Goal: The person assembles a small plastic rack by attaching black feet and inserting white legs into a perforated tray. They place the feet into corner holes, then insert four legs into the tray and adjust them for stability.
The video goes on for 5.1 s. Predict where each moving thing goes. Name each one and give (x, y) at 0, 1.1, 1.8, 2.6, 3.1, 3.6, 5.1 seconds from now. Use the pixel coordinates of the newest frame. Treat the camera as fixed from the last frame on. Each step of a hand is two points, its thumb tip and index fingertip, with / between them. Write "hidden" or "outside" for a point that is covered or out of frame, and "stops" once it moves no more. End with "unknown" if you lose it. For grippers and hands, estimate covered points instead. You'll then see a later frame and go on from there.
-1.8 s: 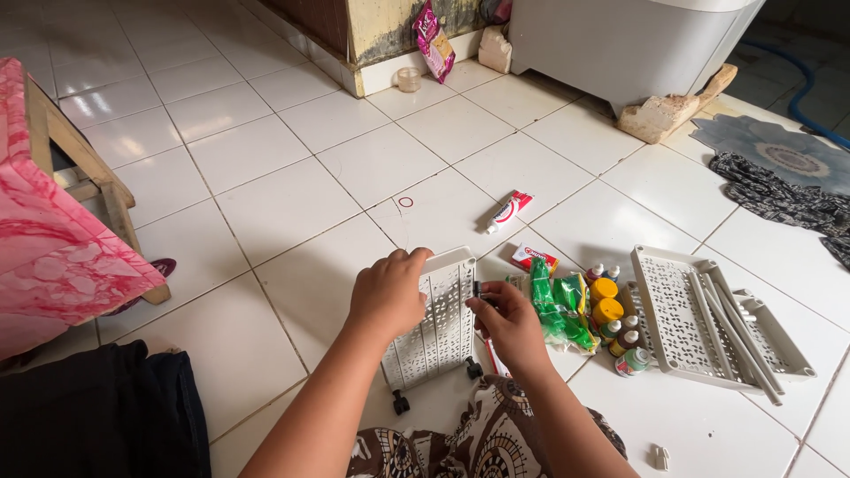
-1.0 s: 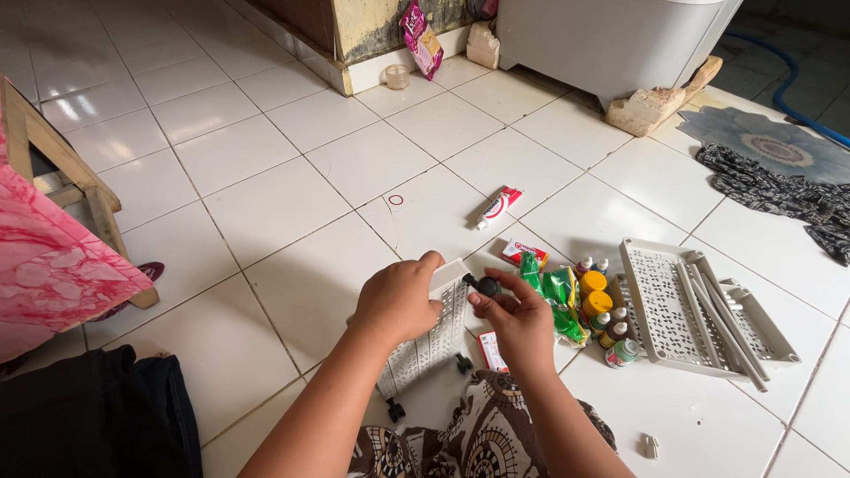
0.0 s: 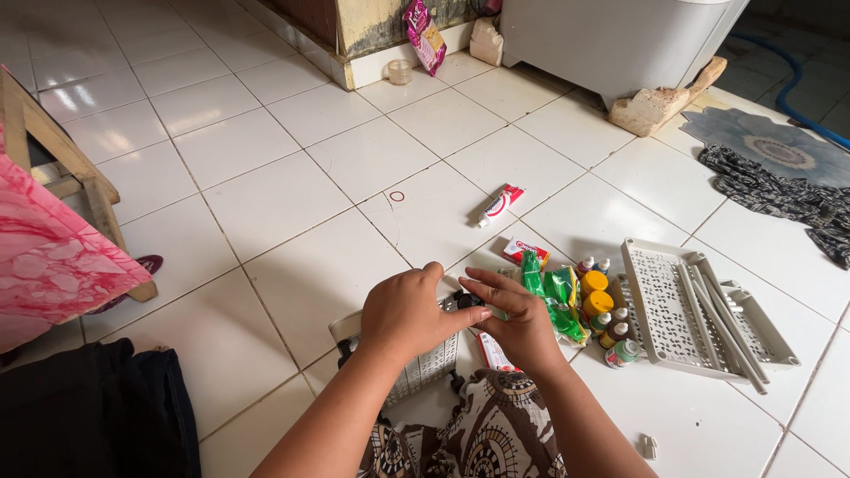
white perforated tray: (414, 352) (397, 308) (388, 324) (375, 311) (379, 309) (374, 306) (383, 316)
black caster wheel: (467, 300) (422, 371) hidden hidden hidden hidden hidden
left hand: (487, 318)/(435, 292) (415, 372)/(402, 332) (322, 359)/(326, 350) (370, 403)/(353, 322) (383, 399)/(355, 321) (325, 306)/(307, 295) (394, 324)/(373, 297)
right hand: (472, 320)/(464, 280) (438, 344)/(438, 323) (438, 364)/(432, 341) (418, 373)/(421, 323) (417, 372)/(421, 325) (454, 287)/(473, 281) (604, 288)/(620, 279)

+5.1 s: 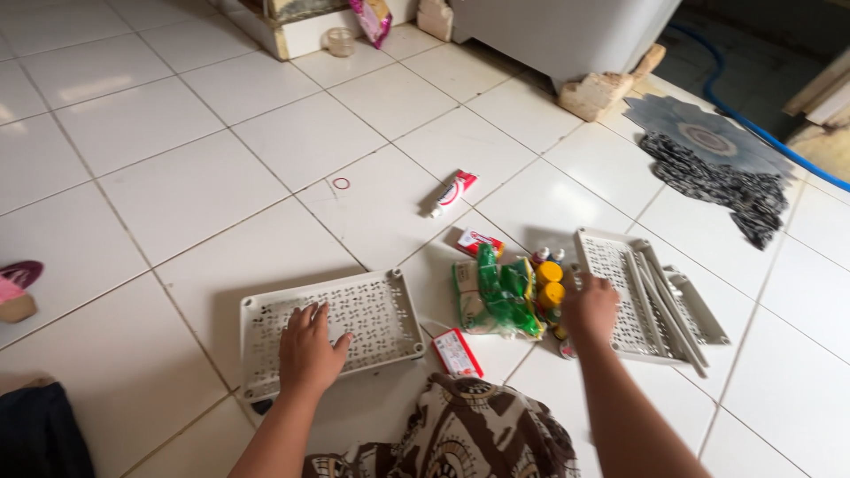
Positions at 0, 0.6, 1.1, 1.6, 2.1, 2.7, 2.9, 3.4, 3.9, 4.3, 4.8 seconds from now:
white plastic rod: hidden hidden hidden hidden hidden hidden (394, 307) (485, 294) (519, 302) (509, 305) (508, 308)
white plastic rod: (667, 305) (667, 305) (648, 312) (637, 309) (647, 286) (390, 275) (372, 297) (299, 306) (278, 375) (279, 363) (315, 343)
left hand: (348, 335)/(323, 305) (365, 347)/(345, 319) (366, 350)/(346, 321) (364, 352)/(344, 323) (371, 349)/(352, 321) (407, 296)/(409, 302) (394, 295)/(403, 306) (322, 296)/(313, 302) (281, 407)/(267, 401) (273, 392)/(256, 393) (306, 374)/(294, 366)
right hand: (568, 288)/(583, 278) (578, 327)/(579, 328) (620, 328)/(643, 319) (626, 332)/(654, 337) (635, 312)/(648, 318) (403, 321)/(409, 326) (388, 327)/(390, 342) (471, 296)/(447, 316) (485, 301)/(469, 318) (474, 310)/(471, 315) (462, 323)/(467, 317)

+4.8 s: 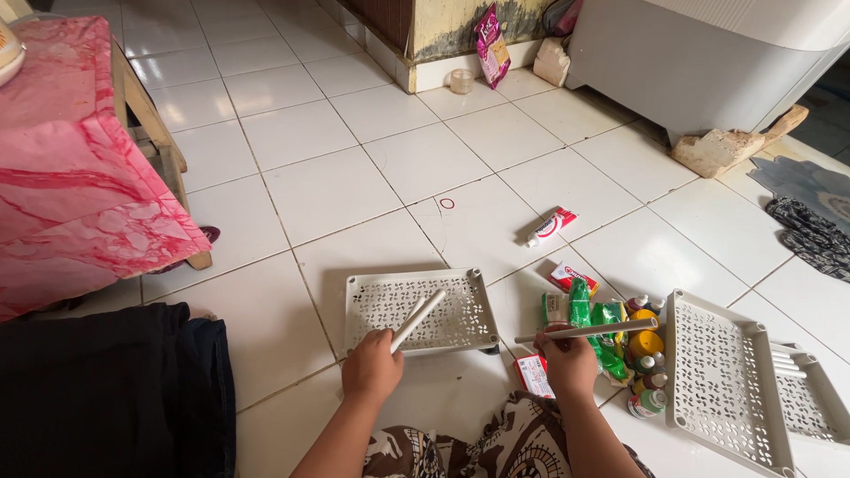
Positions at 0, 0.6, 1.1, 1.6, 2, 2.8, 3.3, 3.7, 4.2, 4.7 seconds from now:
white plastic rod: (588, 331) (539, 321) (521, 306) (517, 306) (511, 305) (511, 310) (508, 311) (510, 306) (518, 303) (518, 303)
white plastic rod: hidden hidden hidden hidden hidden hidden hidden hidden (417, 316) (525, 260)
white plastic rod: hidden hidden hidden hidden hidden hidden hidden hidden (400, 304) (382, 278)
white plastic rod: (413, 324) (421, 334) (422, 330) (420, 328) (417, 328) (422, 323) (421, 319) (401, 295) (390, 304) (374, 278)
left hand: (398, 352)/(389, 343) (409, 359)/(397, 354) (411, 352)/(398, 350) (407, 351)/(397, 348) (403, 353)/(398, 339) (414, 344)/(399, 338) (414, 346)/(399, 335) (410, 310)/(401, 320) (418, 300)/(424, 302) (396, 272)/(406, 278)
right hand: (541, 337)/(546, 332) (505, 329)/(508, 322) (496, 327)/(499, 320) (494, 326)/(496, 320) (521, 276)/(499, 285) (523, 256)/(525, 284) (516, 258)/(520, 285) (535, 261)/(513, 282) (430, 360)/(433, 359) (498, 300)/(497, 288)

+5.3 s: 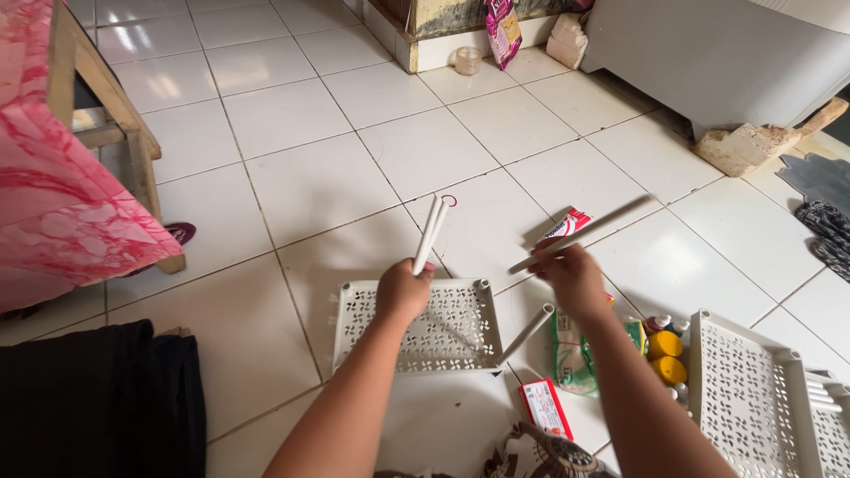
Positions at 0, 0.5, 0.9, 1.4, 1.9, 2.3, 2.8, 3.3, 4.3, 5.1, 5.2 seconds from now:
white perforated tray: (420, 327) (420, 319) (422, 318) (419, 319) (421, 319) (421, 317) (421, 314) (418, 318) (408, 363) (461, 351) (461, 351)
white plastic rod: (580, 234) (525, 244) (511, 239) (515, 246) (507, 237) (511, 239) (509, 234) (512, 239) (540, 265) stops
white plastic rod: (426, 246) (436, 266) (435, 264) (433, 263) (423, 269) (426, 275) (426, 274) (425, 277) (329, 339) (374, 336) (389, 338)
left hand: (431, 271)/(429, 273) (422, 286)/(420, 281) (423, 283)/(422, 272) (422, 283)/(420, 268) (421, 294)/(407, 277) (434, 316)/(408, 282) (435, 313)/(409, 280) (432, 320)/(407, 285) (334, 352)/(336, 346) (391, 349)/(399, 342) (407, 355)/(413, 354)
right hand: (544, 258)/(539, 248) (503, 262)/(500, 260) (496, 258)/(492, 255) (498, 264)/(496, 261) (535, 212)/(503, 228) (531, 199)/(527, 230) (520, 195)/(521, 223) (521, 201)/(523, 230) (466, 398)/(460, 381) (460, 377)/(468, 355) (454, 352)/(453, 335)

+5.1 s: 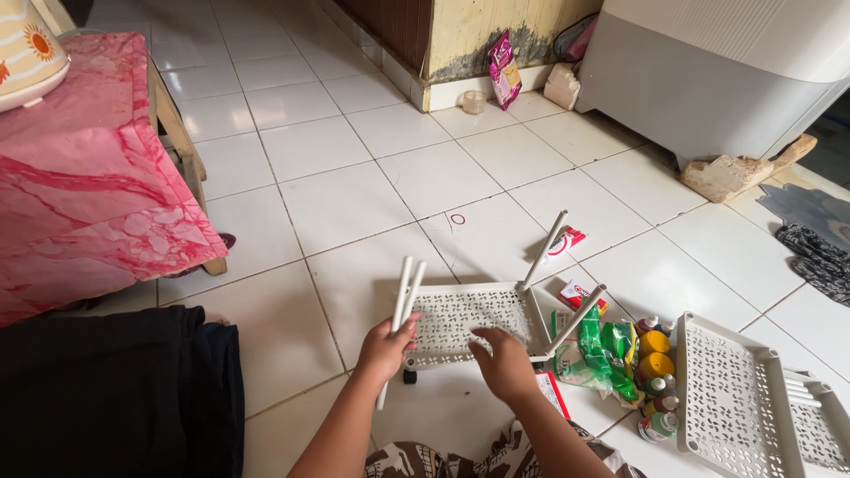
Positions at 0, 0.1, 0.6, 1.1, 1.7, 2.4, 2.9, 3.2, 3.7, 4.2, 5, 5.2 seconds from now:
white perforated tray: (471, 324) (471, 324) (471, 324) (472, 319) (474, 318) (469, 316) (471, 315) (474, 315) (472, 316) (445, 330) (454, 301) (466, 298)
white plastic rod: (408, 308) (420, 310) (458, 327) (433, 321) (420, 319) (406, 318) (407, 319) (411, 321) (415, 328) (423, 370) (533, 304) (550, 290)
white plastic rod: (398, 312) (411, 314) (392, 317) (386, 324) (393, 324) (387, 336) (387, 336) (386, 334) (354, 339) (347, 345) (422, 355) (435, 340)
left hand: (413, 322)/(419, 319) (426, 327)/(431, 329) (405, 329)/(412, 324) (393, 341)/(397, 337) (403, 339)/(406, 341) (402, 334)/(406, 338) (400, 334)/(405, 338) (398, 335)/(403, 341) (364, 331)/(373, 332) (358, 345)/(364, 344) (416, 376)/(416, 373) (433, 360)/(435, 359)
right hand: (471, 344)/(477, 329) (466, 317)/(464, 309) (470, 284)/(464, 291) (464, 273)/(457, 306) (437, 276)/(436, 308) (411, 286)/(420, 317) (412, 286)/(419, 317) (409, 287)/(419, 316) (402, 330)/(412, 327) (414, 374)/(417, 374) (533, 307)/(530, 298) (553, 302)/(569, 286)

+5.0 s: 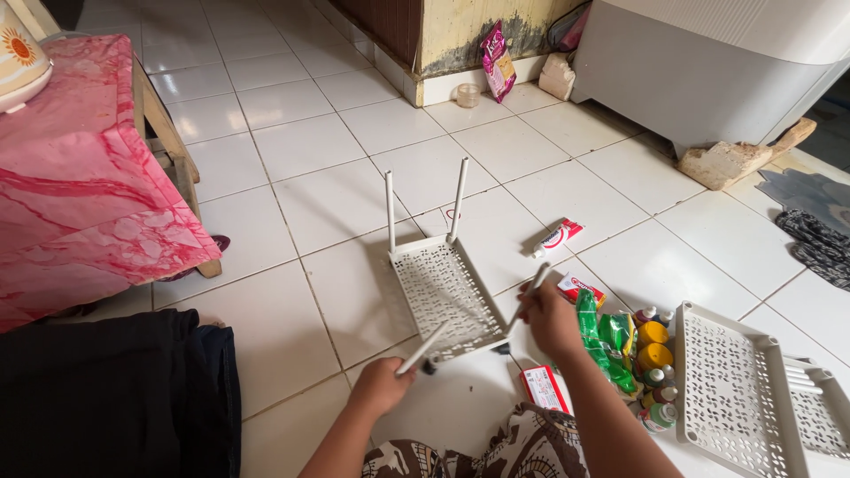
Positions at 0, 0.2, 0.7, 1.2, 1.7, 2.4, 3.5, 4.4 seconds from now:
white perforated tray: (448, 297) (460, 294) (451, 281) (456, 283) (454, 283) (454, 281) (453, 280) (451, 298)
white plastic rod: (527, 299) (544, 284) (545, 274) stops
white plastic rod: (417, 353) (429, 338) (484, 307) (512, 302) (501, 300) (482, 310) (480, 310) (456, 326)
left hand: (412, 375)/(412, 372) (428, 358)/(430, 357) (472, 340)/(468, 322) (413, 344)/(446, 323) (414, 344)/(449, 322) (417, 346)/(451, 323) (419, 346)/(450, 320) (455, 319)/(439, 289)
right hand: (528, 301)/(525, 292) (547, 296)/(564, 279) (492, 293)/(481, 294) (557, 275)/(518, 303) (537, 265)/(510, 305) (500, 278)/(492, 313) (493, 277)/(494, 311) (521, 292)/(532, 284)

